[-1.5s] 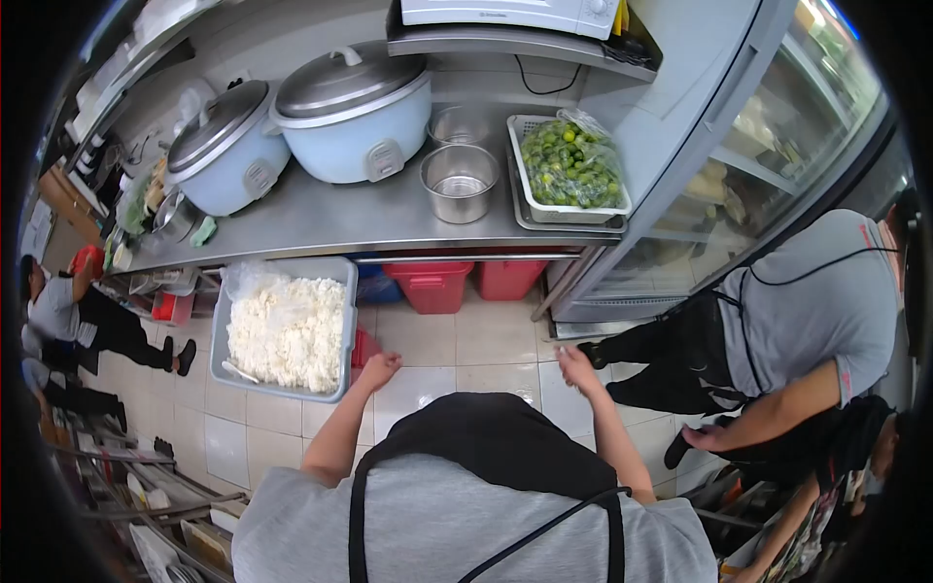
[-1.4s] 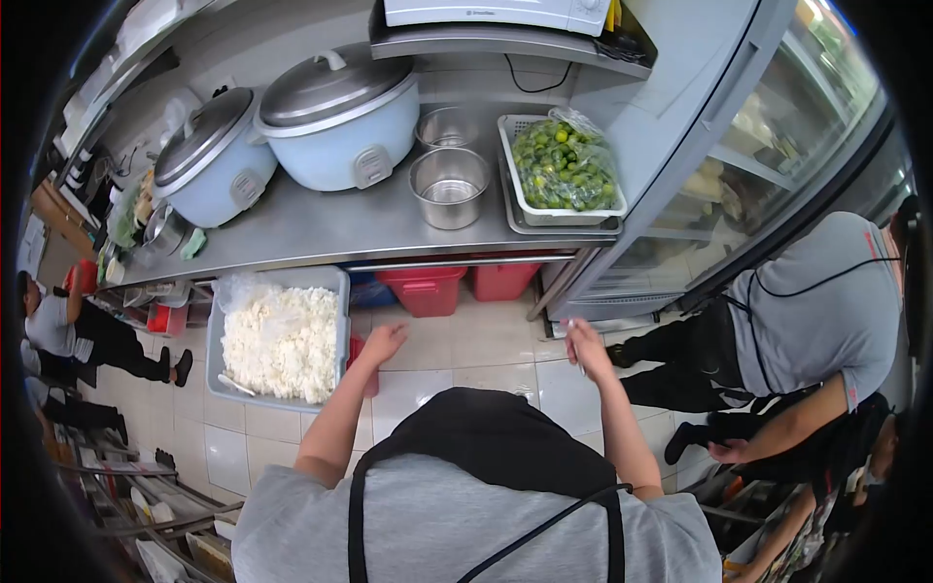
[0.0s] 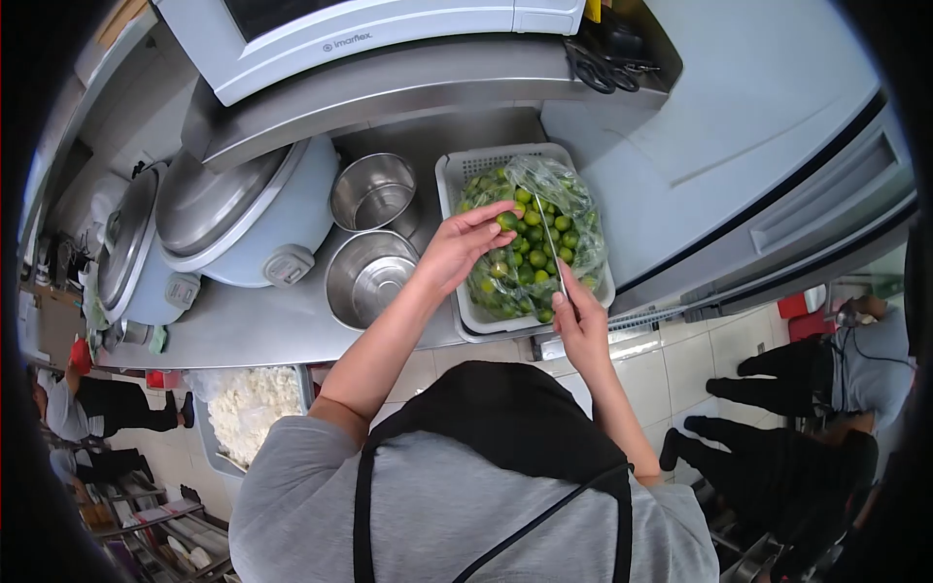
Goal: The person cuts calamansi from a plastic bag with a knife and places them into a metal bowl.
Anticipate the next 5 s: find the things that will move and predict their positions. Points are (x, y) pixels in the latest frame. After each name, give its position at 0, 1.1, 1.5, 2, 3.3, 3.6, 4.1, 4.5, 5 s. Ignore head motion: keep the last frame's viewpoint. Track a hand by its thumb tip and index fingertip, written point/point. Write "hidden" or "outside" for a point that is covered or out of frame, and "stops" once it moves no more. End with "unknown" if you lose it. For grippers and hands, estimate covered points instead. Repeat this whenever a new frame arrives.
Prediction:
small kitchen knife: (554, 255) (547, 237) (541, 254) (555, 250) (544, 241) (540, 231) (559, 235) (550, 248) (549, 246)
dark green calamansi: (506, 222) (518, 231) (512, 231) (487, 221) (487, 215) (495, 221) (494, 225) (492, 222) (494, 216)
left hand: (499, 225)/(510, 206) (520, 242)/(515, 225) (519, 233)/(513, 218) (498, 210)/(505, 208) (514, 211)/(513, 195) (524, 219)/(520, 208) stops
right hand: (560, 295)/(561, 261) (566, 270)/(561, 241) (559, 288)/(554, 258) (569, 285)/(562, 260) (565, 279)/(558, 252) (560, 267)/(554, 241) (569, 266)/(559, 242) (567, 280)/(561, 254) (570, 279)/(562, 256)

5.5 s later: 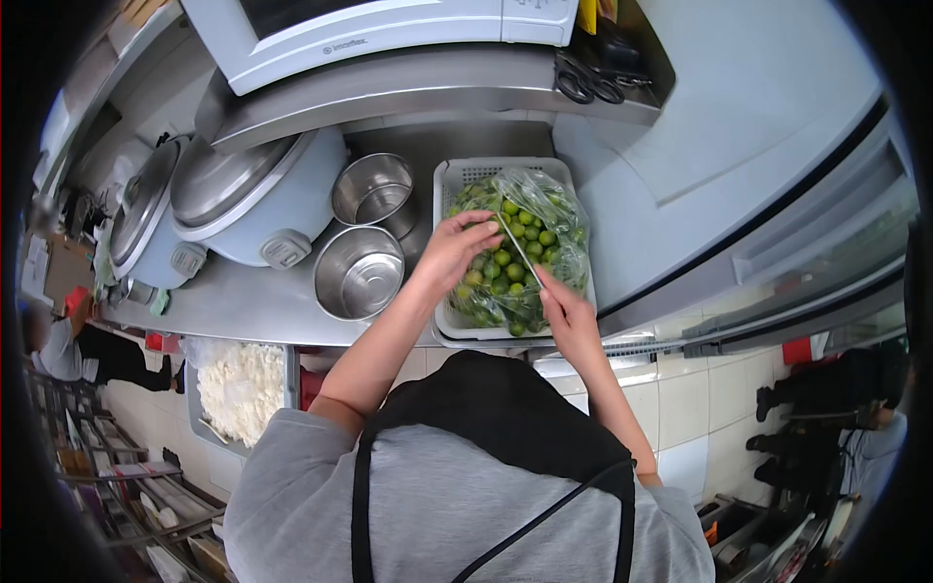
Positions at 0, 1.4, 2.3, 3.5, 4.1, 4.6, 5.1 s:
small kitchen knife: (528, 262) (498, 249) (389, 144) (360, 133) (478, 190) (367, 163) (361, 146)
dark green calamansi: (471, 229) (336, 282) stops
dark green calamansi: (493, 223) (347, 301) stops
left hand: (491, 225)/(494, 216) (195, 194)/(194, 185) (202, 111)/(181, 97) (204, 112)/(189, 98) stops
right hand: (547, 294)/(541, 271) (495, 288)/(506, 254) (402, 194)/(393, 151) (355, 142)/(355, 170) (474, 195)/(462, 206) (396, 207)/(375, 155) (375, 200)/(355, 152)

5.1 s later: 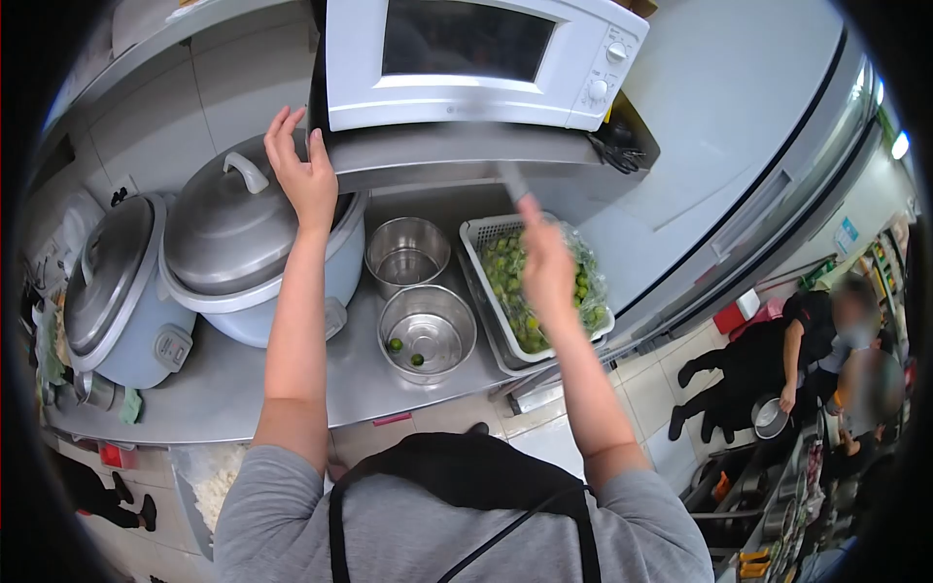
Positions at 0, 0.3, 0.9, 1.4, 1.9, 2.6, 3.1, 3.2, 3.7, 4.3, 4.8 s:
small kitchen knife: (522, 198) (508, 200) (529, 192) (510, 184) (567, 153) (503, 213) (489, 221) (523, 205) (519, 193) (559, 154) (557, 161)
right hand: (530, 241)/(524, 202) (521, 245)/(514, 206) (531, 198)/(509, 209) (518, 185)/(506, 211) (569, 202)/(572, 163) (521, 253)/(509, 216) (508, 251)/(506, 217) (525, 212)/(508, 214) (525, 189)/(508, 213) (565, 194)/(566, 154) (560, 197)/(562, 163)

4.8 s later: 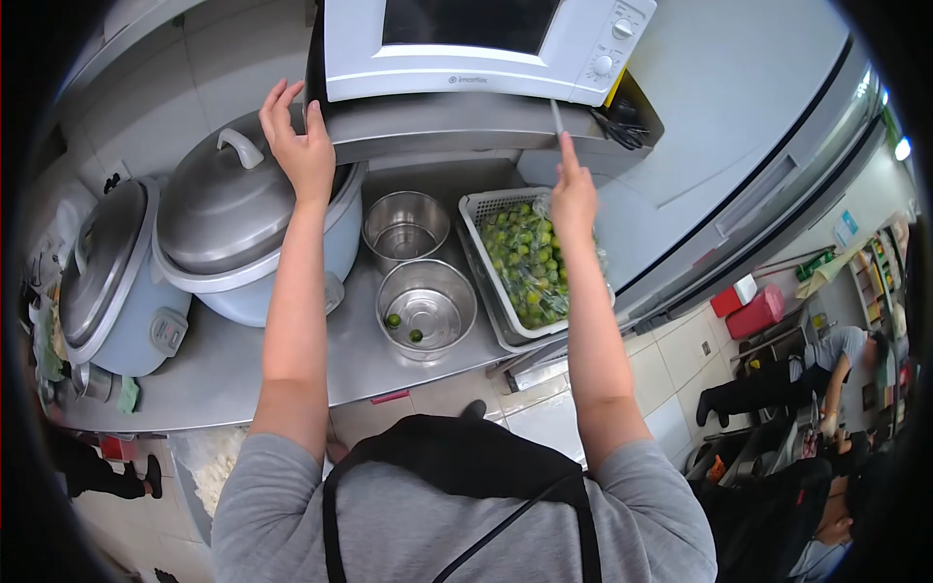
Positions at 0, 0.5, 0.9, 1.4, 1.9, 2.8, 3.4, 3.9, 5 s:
small kitchen knife: (561, 134) (540, 145) (567, 329) (607, 291) (608, 253) (569, 258) (575, 265) (574, 267) (593, 262)
green calamansi: hidden hidden hidden hidden (639, 207) (611, 207) (617, 214) (619, 227) (587, 249)
left hand: (314, 104)/(303, 86) (315, 103)/(304, 85) (329, 114)/(301, 96) (561, 251)/(563, 241) (564, 225)/(561, 214) (541, 231)/(536, 222) (550, 242)/(545, 229) (550, 247)/(547, 242) (556, 246)/(556, 230)
right hand: (564, 170)/(566, 136) (545, 183)/(545, 147) (561, 335)/(559, 314) (607, 314)/(605, 293) (617, 274)/(608, 259) (584, 281)/(578, 261) (591, 288)/(585, 269) (588, 286)/(581, 269) (604, 284)/(598, 267)

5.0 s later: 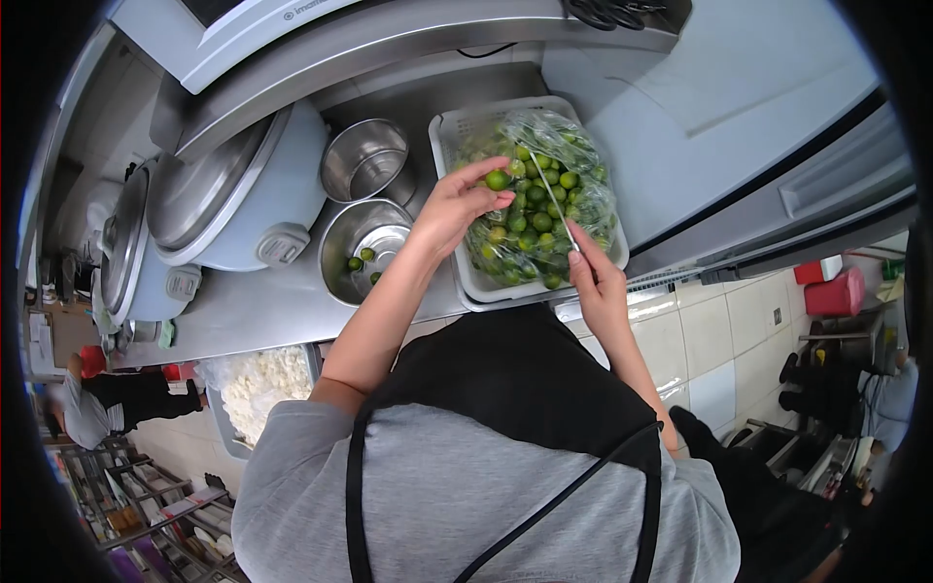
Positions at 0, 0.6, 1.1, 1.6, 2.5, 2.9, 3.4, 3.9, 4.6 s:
small kitchen knife: (561, 216) (532, 218) (539, 225) (534, 223) (567, 218) (545, 215) (555, 207) (554, 211) (535, 225)
light green calamansi: (497, 179) (500, 186) (505, 174) (489, 174) (366, 237) stops
green calamansi: hidden hidden hidden hidden (522, 168) (511, 168) (523, 184) (523, 178) (495, 182)
left hand: (496, 191)/(506, 165) (504, 197)/(501, 179) (507, 186)/(502, 167) (476, 175)/(486, 165) (511, 173)/(518, 151) (510, 176)/(508, 157) (521, 193)/(523, 176) (522, 190)/(520, 172) (483, 179)/(492, 172)
right hand: (573, 253)/(572, 225) (548, 255)/(545, 226) (558, 266)/(554, 237) (557, 259)/(552, 232) (577, 255)/(576, 225) (560, 255)/(556, 222) (569, 244)/(565, 215) (567, 250)/(563, 221) (552, 257)/(546, 229)

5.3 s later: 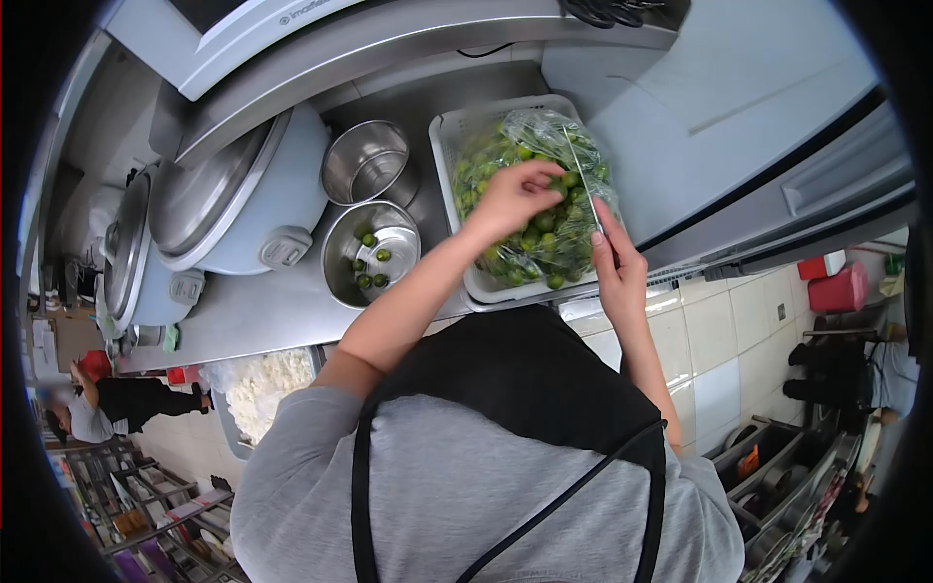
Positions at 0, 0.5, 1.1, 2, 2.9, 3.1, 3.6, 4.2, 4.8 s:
small kitchen knife: (590, 198) (542, 215) (552, 215) (572, 225) (549, 219) (542, 219) (558, 203) (544, 207) (580, 199)
green calamansi: (557, 184) (511, 173) (521, 185) (382, 214) hidden hidden hidden hidden hidden
light green calamansi: hidden hidden hidden hidden (511, 181) (504, 178) (541, 204) (525, 192) (384, 230)
left hand: (556, 198)/(558, 176) (507, 178)/(508, 163) (524, 198)/(519, 174) (406, 220)/(401, 202) (505, 187)/(511, 162) (502, 185)/(504, 164) (541, 214)/(539, 192) (528, 201)/(526, 183) (532, 221)/(532, 203)
right hand: (596, 235)/(596, 205) (558, 254)/(554, 224) (571, 253)/(568, 222) (583, 259)/(581, 232) (564, 258)/(560, 227) (559, 259)/(555, 229) (571, 236)/(570, 206) (561, 246)/(557, 216) (590, 234)/(589, 205)

